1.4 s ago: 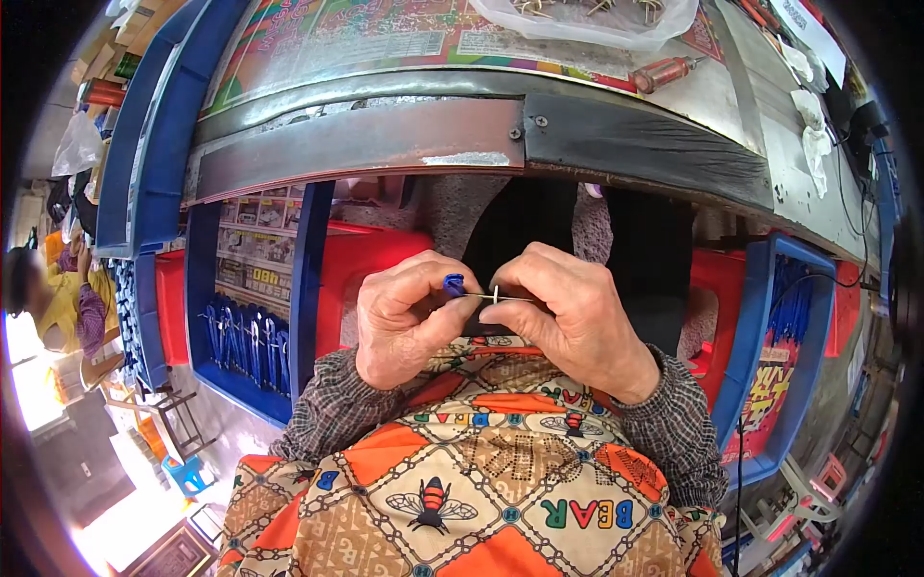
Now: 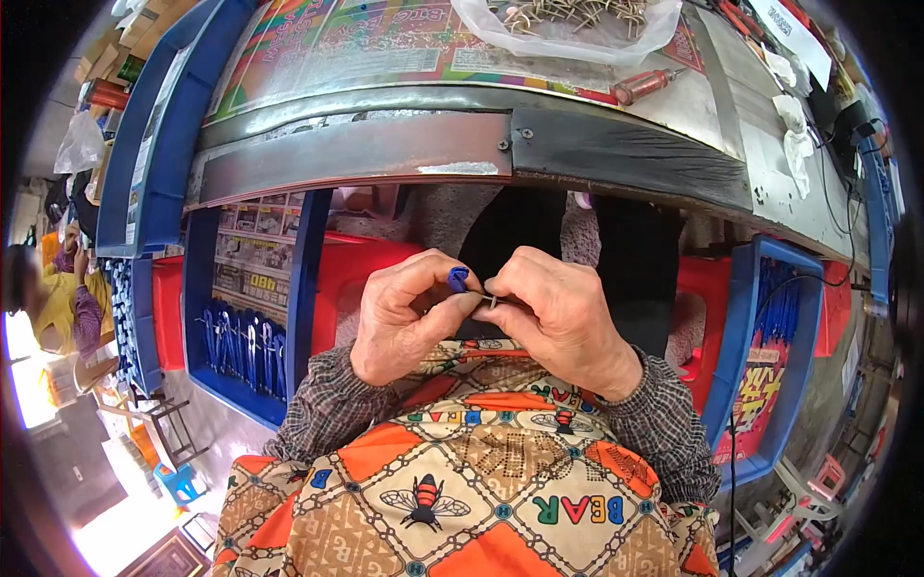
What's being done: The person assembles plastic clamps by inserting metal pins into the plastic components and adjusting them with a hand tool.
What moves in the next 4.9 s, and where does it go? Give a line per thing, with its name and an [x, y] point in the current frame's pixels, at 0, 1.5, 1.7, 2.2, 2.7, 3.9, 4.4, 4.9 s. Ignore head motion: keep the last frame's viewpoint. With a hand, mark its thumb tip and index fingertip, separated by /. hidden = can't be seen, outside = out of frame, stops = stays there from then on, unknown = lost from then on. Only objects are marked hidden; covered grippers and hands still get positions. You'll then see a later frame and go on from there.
blue plastic arm with rounded head: [458, 280] [487, 316] [488, 318] [500, 286] [516, 322] [558, 300] [544, 330] [548, 352]
metal pin with thumbwheel: [492, 300] [504, 352] [521, 331] [528, 342] [546, 338] [556, 350] [575, 333] [571, 357]
left hand: [471, 299]/[470, 288] [484, 319]/[494, 291] [480, 313]/[501, 309] [478, 354]/[498, 290] [500, 332]/[515, 281] [518, 430]/[511, 284] [529, 371]/[538, 293] [538, 377]/[559, 334]
right hand: [487, 314]/[508, 296] [500, 370]/[514, 345] [517, 349]/[540, 330] [528, 356]/[548, 338] [537, 355]/[560, 335] [549, 367]/[570, 348] [556, 350]/[575, 331] [554, 379]/[571, 353]

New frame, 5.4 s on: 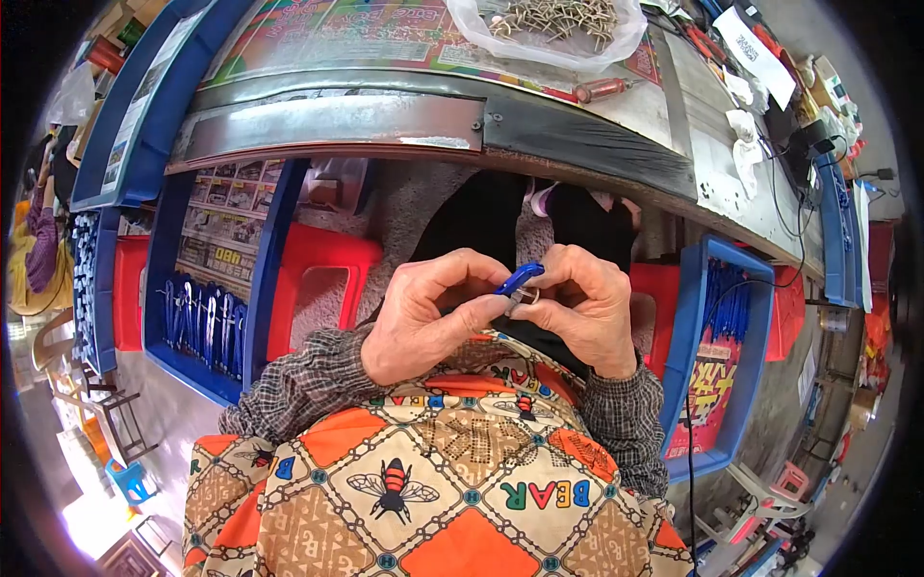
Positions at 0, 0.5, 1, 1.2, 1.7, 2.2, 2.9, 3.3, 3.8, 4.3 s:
blue plastic arm with rounded head: [513, 283] [514, 269] [539, 267] [563, 277] [591, 290] [590, 297] [575, 283] [579, 282] [605, 277] [637, 294]
metal pin with thumbwheel: [533, 296] [535, 285] [553, 290] [579, 304] [600, 312] [597, 320] [584, 306] [589, 305] [618, 303] hidden
blue plastic arm with metal tip: hidden hidden hidden hidden hidden hidden hidden hidden [770, 293] [685, 281]
left hand: [501, 306]/[505, 284] [509, 288]/[514, 277] [549, 284]/[543, 274] [571, 291]/[571, 283] [599, 306]/[600, 304] [596, 312]/[599, 311] [586, 298]/[583, 296] [589, 296]/[588, 295] [614, 294]/[616, 294] [653, 319]/[642, 309]
right hand: [513, 310]/[530, 288] [516, 297]/[532, 278] [547, 315]/[566, 290] [582, 325]/[598, 303] [732, 312]/[734, 313] [765, 327]/[760, 328] [740, 297]/[742, 299] [738, 299]/[743, 305] [779, 282]/[779, 280] [697, 264]/[687, 263]

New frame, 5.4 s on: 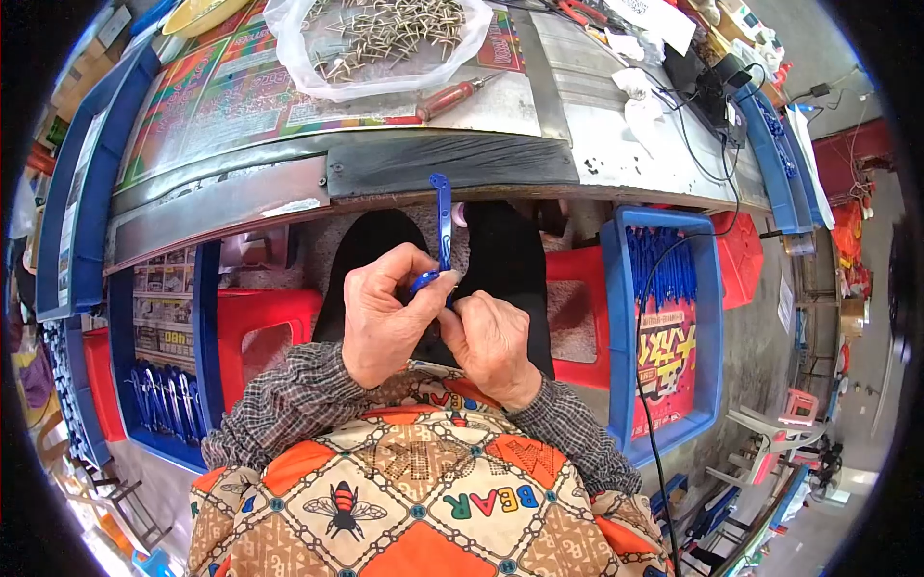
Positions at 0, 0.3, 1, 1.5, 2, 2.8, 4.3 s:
blue plastic arm with rounded head: [424, 281] [428, 299] [429, 333] [425, 331] [451, 320] [381, 272] [388, 270]
blue plastic arm with metal tip: [445, 242] [454, 254] [489, 295] [491, 293] [487, 285] [411, 251] [413, 247]
red-handled screwdriver: [456, 97] [456, 97] [456, 97] [456, 97] [456, 97] [453, 96] [454, 121]
left hand: [449, 276]/[436, 286] [456, 295]/[439, 302] [466, 332]/[452, 322] [467, 339]/[452, 323] [467, 324]/[462, 304] [415, 270]/[406, 281] [418, 268]/[407, 274]
right hand: [436, 314]/[459, 319] [471, 298]/[486, 291] [495, 293]/[502, 286] [506, 284]/[503, 277] [495, 267]/[492, 264] [462, 96]/[454, 78] [425, 130]/[446, 105]

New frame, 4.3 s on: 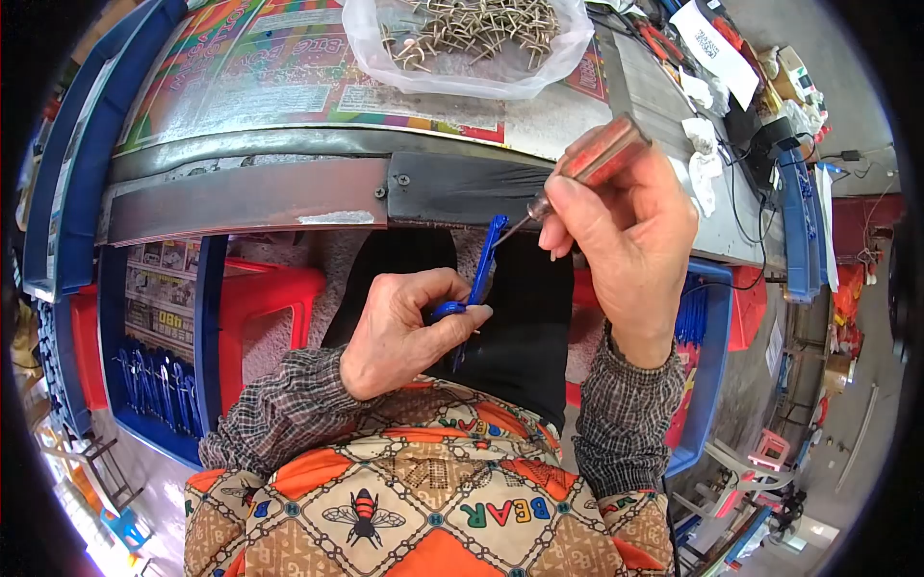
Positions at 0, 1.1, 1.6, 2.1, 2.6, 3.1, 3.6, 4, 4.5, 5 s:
blue plastic arm with metal tip: [478, 288] [481, 286] [482, 288] [483, 297] [496, 308] [489, 300] [486, 286] stops
red-handled screwdriver: [577, 176] [523, 346] [623, 301] [555, 107] [559, 117] [554, 113] [594, 291] [554, 339] [543, 345] [581, 279]
left hand: [483, 315]/[466, 316] [484, 314]/[466, 314] [486, 314]/[467, 316] [487, 322]/[475, 328] [502, 331]/[486, 342] [496, 319]/[483, 333] [494, 310]/[481, 324] [497, 311]/[481, 318] stops
right hand: [550, 184]/[572, 154] [483, 342]/[517, 317] [571, 285]/[620, 258] [577, 117]/[578, 106] [560, 241]/[568, 220] [580, 124]/[558, 91] [563, 302]/[590, 277] [525, 352]/[544, 325] [523, 361]/[528, 326] [544, 283]/[565, 239]

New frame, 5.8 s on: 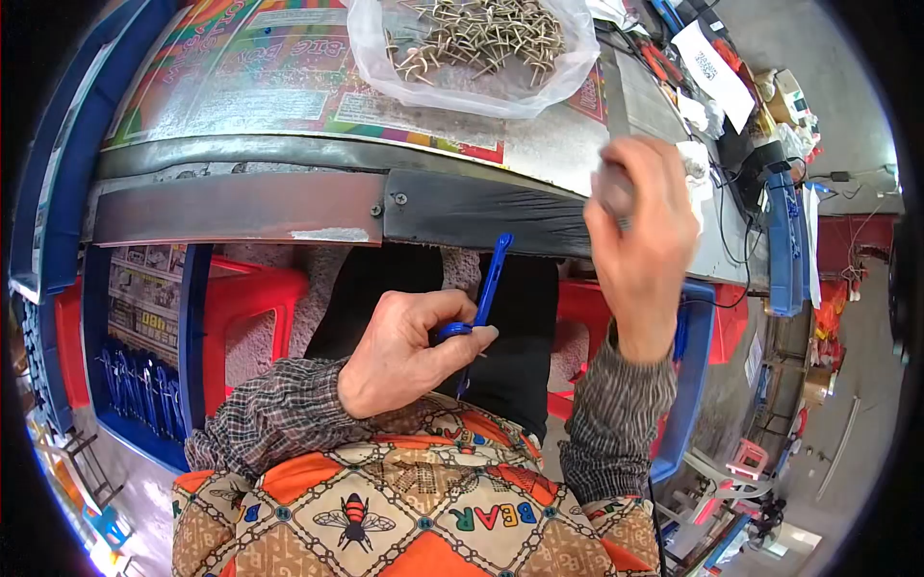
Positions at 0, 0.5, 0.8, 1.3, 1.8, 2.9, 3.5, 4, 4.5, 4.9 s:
blue plastic arm with rounded head: [452, 330] [461, 338] [490, 357] [496, 362] [500, 363] [517, 354] [519, 355] [521, 355] [527, 357] [534, 360]
metal pin with thumbwheel: hidden [489, 374] [510, 406] [521, 409] [518, 372] [536, 358] [537, 359] [539, 360] stops
blue plastic arm with metal tip: [484, 309] [494, 329] [516, 362] [521, 380] [641, 346] [617, 355] [618, 359] [619, 361] [615, 363] [604, 364]
red-handled screwdriver: [612, 188] [553, 137] stops
left hand: [488, 331]/[472, 341] [502, 349]/[483, 362] [526, 375]/[513, 392] [531, 374]/[523, 397] [519, 381]/[524, 363] [532, 370]/[539, 348] [529, 368]/[539, 349] [533, 370]/[541, 353] [540, 367]/[554, 351] [543, 380]/[548, 361]
right hand: [604, 182]/[612, 145] [571, 237]/[576, 208] [538, 334]/[539, 303] [562, 338]/[572, 317] [585, 352]/[589, 337] [562, 357]/[564, 343] [558, 360]/[561, 347] [562, 361]/[563, 349] [556, 361]/[561, 348] [554, 362]/[563, 351]

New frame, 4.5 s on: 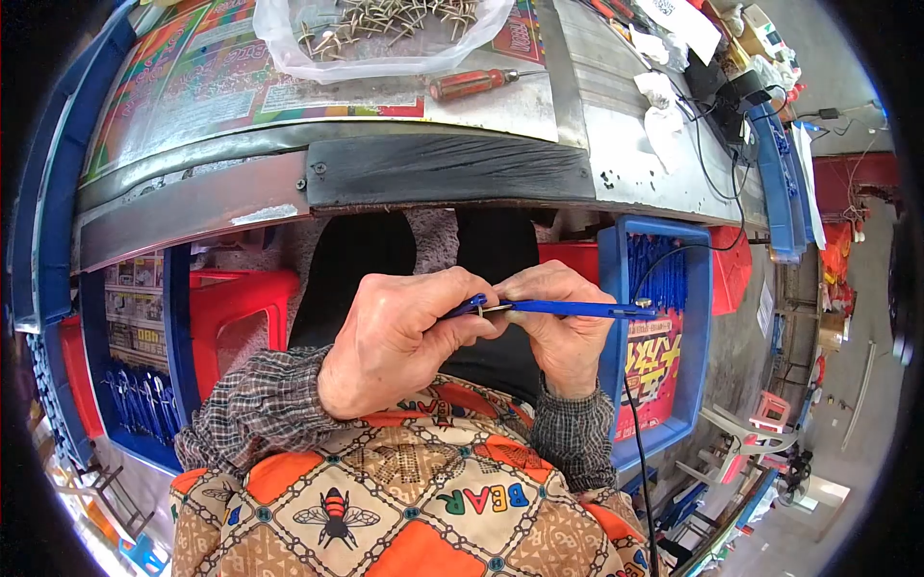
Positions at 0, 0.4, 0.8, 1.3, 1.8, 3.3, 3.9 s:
blue plastic arm with rounded head: [463, 307] [470, 309] [476, 326] [454, 340] [461, 335] [465, 321] [435, 304]
metal pin with thumbwheel: [484, 310] [483, 312] [486, 326] [473, 340] [485, 335] [490, 324] [474, 307]
blue plastic arm with metal tip: [575, 307] [560, 309] [542, 289] [580, 328] [588, 312] [588, 307] [533, 329]
left hand: [480, 317]/[493, 297] [484, 332]/[486, 309] [482, 343]/[497, 322] [467, 353]/[475, 335] [481, 349]/[492, 328] [485, 332]/[488, 321] [468, 312]/[471, 296]
right hand: [505, 311]/[509, 296] [504, 312]/[507, 297] [500, 320]/[504, 311] [525, 339]/[523, 322] [521, 330]/[515, 315] [540, 323]/[532, 306] [519, 295]/[526, 279]

